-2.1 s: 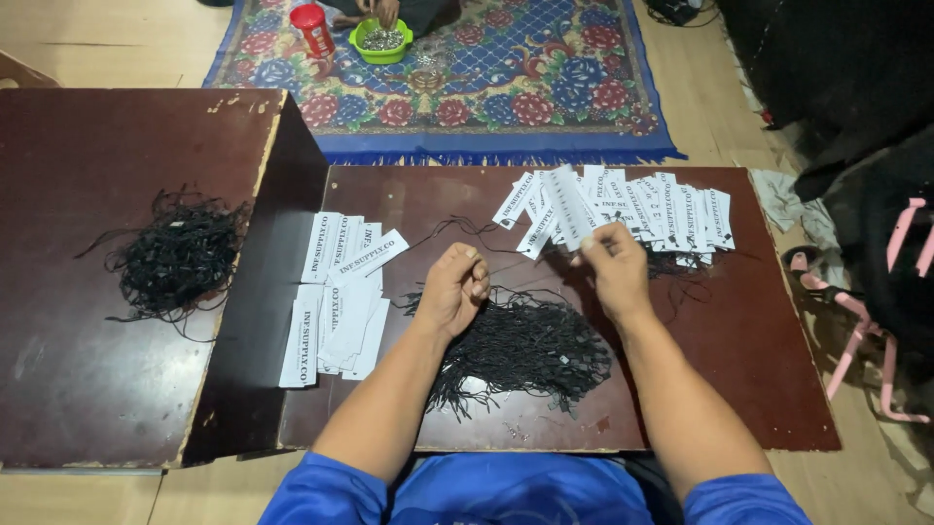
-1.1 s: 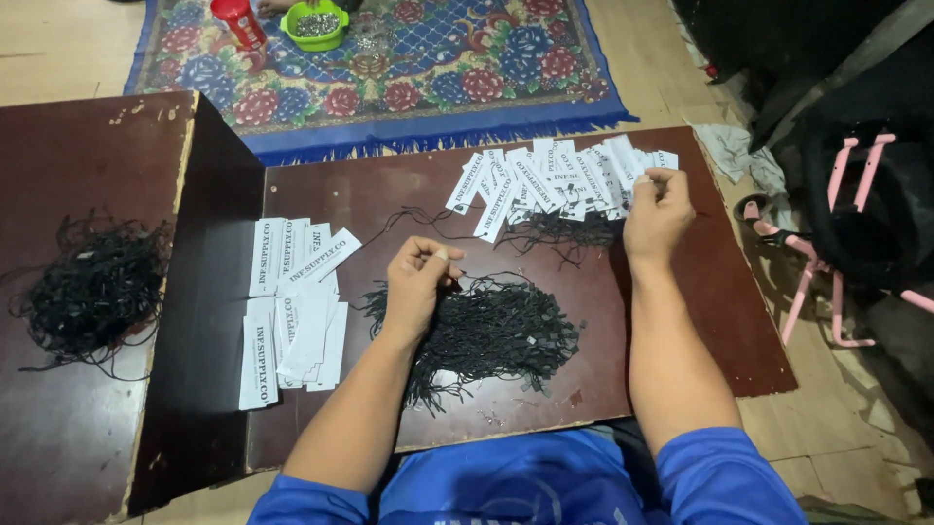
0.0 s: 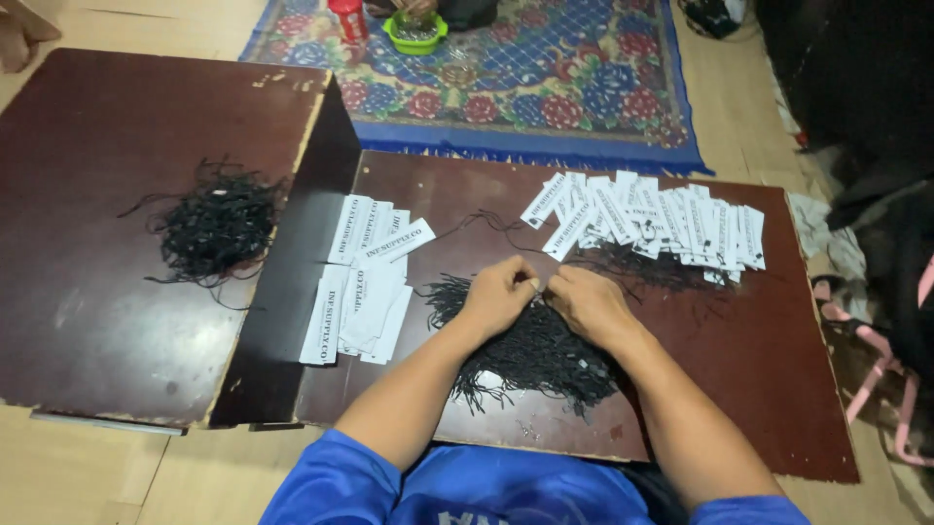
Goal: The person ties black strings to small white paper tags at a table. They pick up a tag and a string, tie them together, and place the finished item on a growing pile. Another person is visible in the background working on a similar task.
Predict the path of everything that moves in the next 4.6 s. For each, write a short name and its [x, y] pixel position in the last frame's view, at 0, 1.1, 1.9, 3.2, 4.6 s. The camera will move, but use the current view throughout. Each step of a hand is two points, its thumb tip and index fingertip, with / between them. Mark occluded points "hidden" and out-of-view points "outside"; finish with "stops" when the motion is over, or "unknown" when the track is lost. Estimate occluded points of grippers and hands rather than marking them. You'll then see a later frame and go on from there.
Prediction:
black string: [539, 293] [558, 294] [555, 298] [557, 295] [565, 293]
left hand: [535, 284]/[533, 281] [547, 299]/[550, 295] [550, 295]/[546, 293] stops
right hand: [554, 296]/[556, 293] [570, 292]/[561, 287] [557, 310]/[546, 276] [555, 305]/[547, 287] [579, 281]/[572, 264]

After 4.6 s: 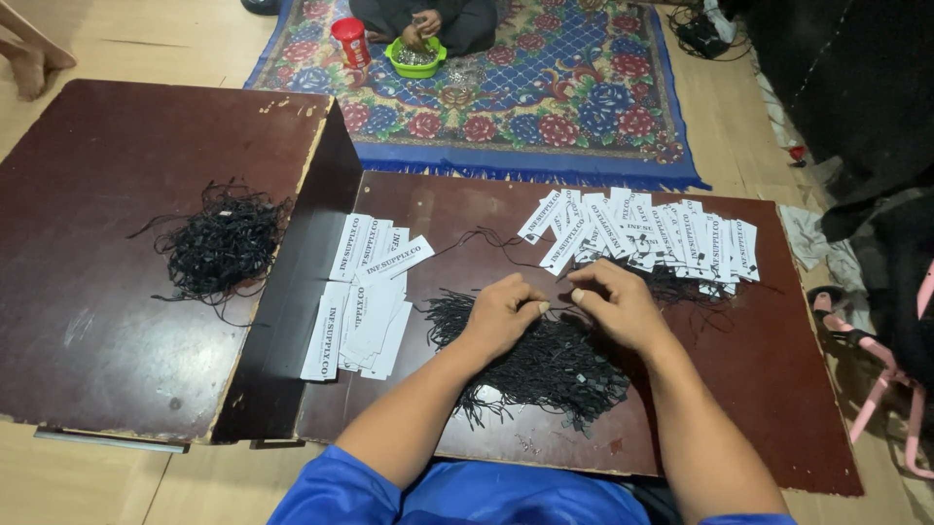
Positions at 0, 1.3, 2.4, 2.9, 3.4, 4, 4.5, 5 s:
white printed paper tag: hidden hidden hidden hidden hidden [368, 240] [494, 274] [513, 283]
black string: [562, 306] [547, 306] stops
left hand: [544, 303]/[545, 302] [542, 300]/[538, 305] [487, 261]/[486, 258] [404, 256]/[390, 250] [405, 242]/[393, 246] [384, 226]/[379, 234] [491, 259]/[484, 256] [507, 265]/[493, 262]
right hand: [575, 294]/[568, 278] [548, 306]/[546, 309] [550, 303]/[551, 304] [552, 301]/[550, 301] [552, 300]/[552, 301] [552, 299]/[552, 302] [550, 303]/[549, 306] [539, 304]/[536, 309]

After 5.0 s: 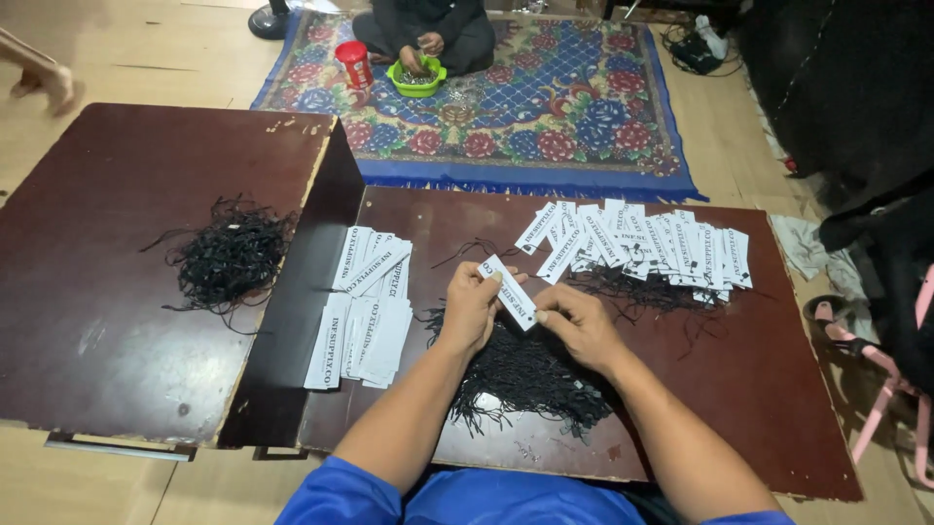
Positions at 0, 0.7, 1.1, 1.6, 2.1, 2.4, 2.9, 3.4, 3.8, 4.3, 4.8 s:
white printed paper tag: [509, 292] [514, 295] [534, 294] [531, 313] [534, 311] [537, 312] [535, 323] [534, 328] [534, 329] [534, 335] [533, 339]
black string: [539, 315] [555, 303] [559, 299] [553, 307] [556, 298] [551, 300] [546, 307] stops
left hand: [504, 274]/[490, 272] [501, 277]/[496, 259] [520, 295]/[511, 290] [534, 297]/[535, 304] [539, 303]/[546, 285] [543, 305]/[550, 279] [542, 311]/[548, 291] [539, 306]/[548, 291] [543, 310]/[549, 291] [544, 305]/[550, 296] [547, 309]/[549, 302]
right hand: [535, 312]/[533, 316] [558, 293]/[553, 294] [561, 293]/[560, 295] [548, 302]/[549, 307] [560, 290]/[563, 294] [555, 296]/[555, 301] [550, 301]/[553, 308] stops

